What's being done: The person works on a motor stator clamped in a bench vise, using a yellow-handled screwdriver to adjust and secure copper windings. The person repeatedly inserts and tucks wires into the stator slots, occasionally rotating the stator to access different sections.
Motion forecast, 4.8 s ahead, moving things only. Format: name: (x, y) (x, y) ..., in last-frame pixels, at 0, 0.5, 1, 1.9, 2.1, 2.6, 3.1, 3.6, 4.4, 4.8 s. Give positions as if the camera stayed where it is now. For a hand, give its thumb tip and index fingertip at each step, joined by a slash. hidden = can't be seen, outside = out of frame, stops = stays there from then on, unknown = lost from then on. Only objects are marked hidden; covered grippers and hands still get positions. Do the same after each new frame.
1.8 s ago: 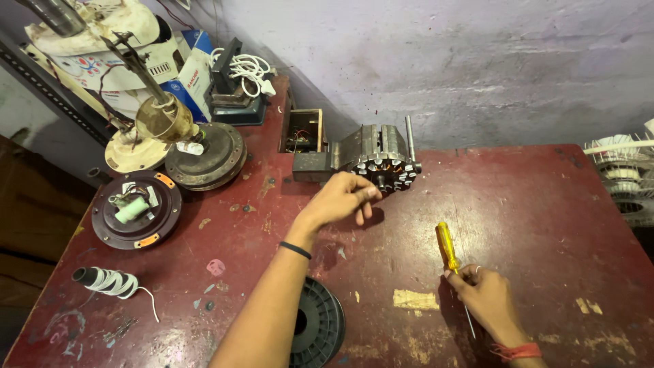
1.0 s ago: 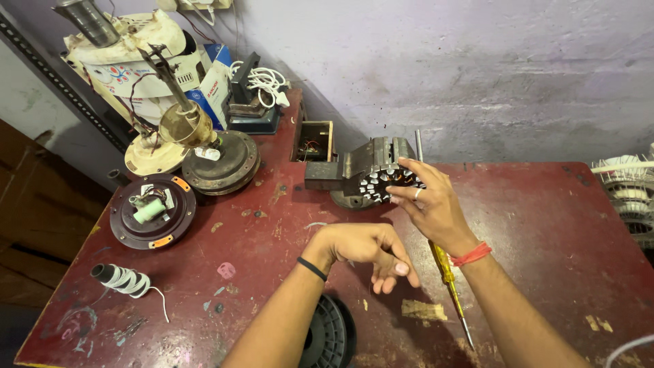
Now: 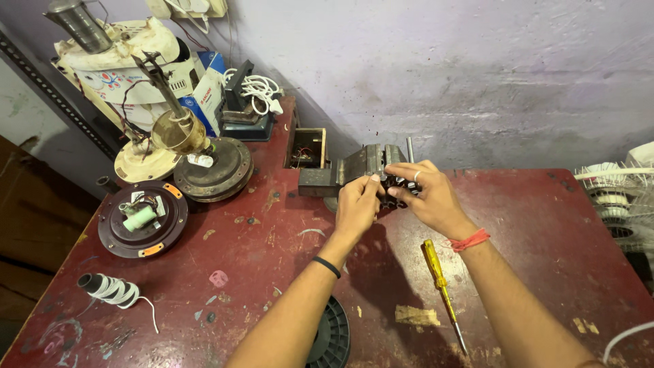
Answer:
thin copper wire strand: hidden hidden hidden hidden (377, 228) (382, 216) hidden hidden hidden hidden
left hand: (375, 175)/(382, 195) (372, 182)/(381, 193) (371, 185)/(378, 189) (381, 191)/(383, 205) (381, 198)/(390, 207) (377, 199)/(381, 211) (376, 209)/(385, 218) (391, 239)/(402, 244) (381, 203)/(389, 203) (380, 241)/(389, 245)
right hand: (389, 193)/(387, 168) (388, 187)/(382, 165) (384, 185)/(380, 172) (391, 188)/(386, 173) (388, 186)/(385, 172) (390, 190)/(387, 176) (392, 184)/(392, 170) (403, 197)/(397, 182) (377, 282)/(359, 276) (384, 209)/(379, 200)

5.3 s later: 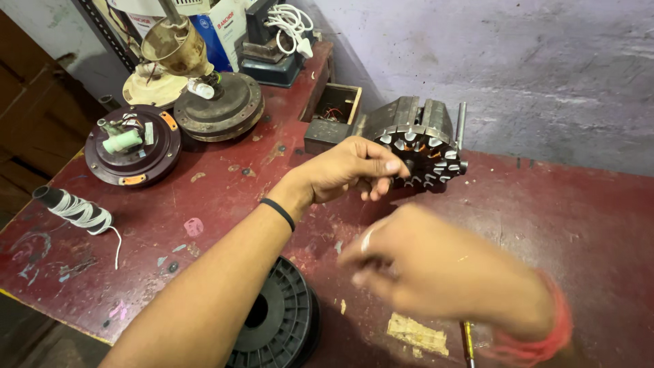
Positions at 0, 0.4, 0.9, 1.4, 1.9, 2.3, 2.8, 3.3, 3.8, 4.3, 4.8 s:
black spool of copper wire: (274, 315) (274, 315) (274, 315) (274, 315) (274, 315) (274, 315) (274, 315) (263, 271) (261, 256) (217, 253) (215, 272)
thin copper wire strand: hidden hidden (375, 201) (383, 182) (390, 257) (395, 236) (399, 241) (409, 239) (409, 239) (417, 239) (406, 239)
left hand: (395, 165)/(404, 177) (380, 243)/(385, 249) (385, 182)/(382, 196) (377, 185)/(376, 182) (389, 155)/(395, 179) (384, 146)/(377, 169) (311, 341)/(335, 227) (256, 258)/(271, 206) (264, 249)/(220, 194) (146, 216)/(188, 184) (242, 272)/(204, 221)
right hand: (359, 279)/(342, 268) (399, 187)/(387, 181) (366, 283)/(350, 273) (399, 183)/(391, 173) (388, 318)/(385, 304) (391, 310)/(371, 322) (405, 308)/(387, 307) (418, 297)/(400, 296) (423, 293)/(407, 298) (445, 294)/(429, 299) (407, 348)/(394, 345)

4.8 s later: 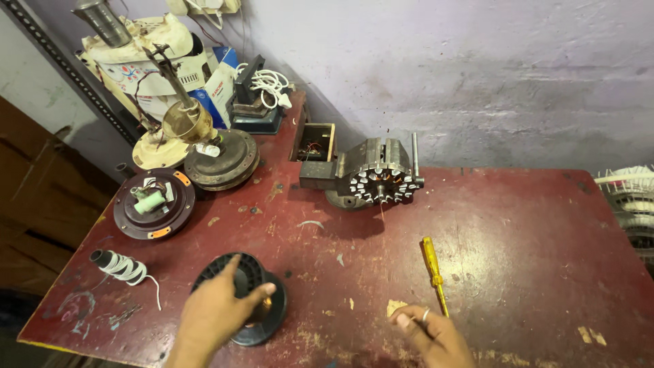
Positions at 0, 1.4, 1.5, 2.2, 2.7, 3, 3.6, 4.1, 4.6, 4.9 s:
black spool of copper wire: (242, 297) (255, 302) stops
thin copper wire strand: (386, 240) (367, 187) (363, 176) (363, 171) (363, 174) (361, 174) (361, 180) (362, 228) stops
left hand: (271, 288)/(232, 257) (360, 186)/(362, 188) (357, 174)/(361, 174) (358, 168)/(352, 164) (356, 171)/(355, 164) (357, 173)/(352, 163) (356, 181)/(352, 173) (366, 192)/(373, 195) (364, 187)/(371, 191) (363, 190)/(370, 196)
right hand: (402, 321)/(393, 323) (370, 186)/(365, 172) (371, 185)/(369, 173) (370, 173)/(373, 161) (371, 177)/(368, 153) (365, 176)/(362, 152) (370, 181)/(365, 161) stops

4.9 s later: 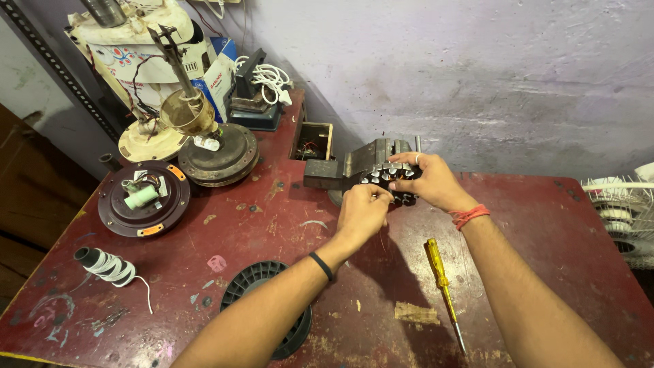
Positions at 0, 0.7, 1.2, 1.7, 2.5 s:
thin copper wire strand: (383, 235) (387, 239) (409, 238) (400, 197) (384, 185)
left hand: (385, 192)/(390, 199) (391, 208)/(398, 215) (411, 261)/(423, 268) (399, 192)/(405, 204) (382, 173)/(386, 191)
right hand: (393, 187)/(390, 165) (393, 183)/(390, 165) (399, 193)/(393, 180) (403, 183)/(400, 181) (398, 181)/(393, 157)

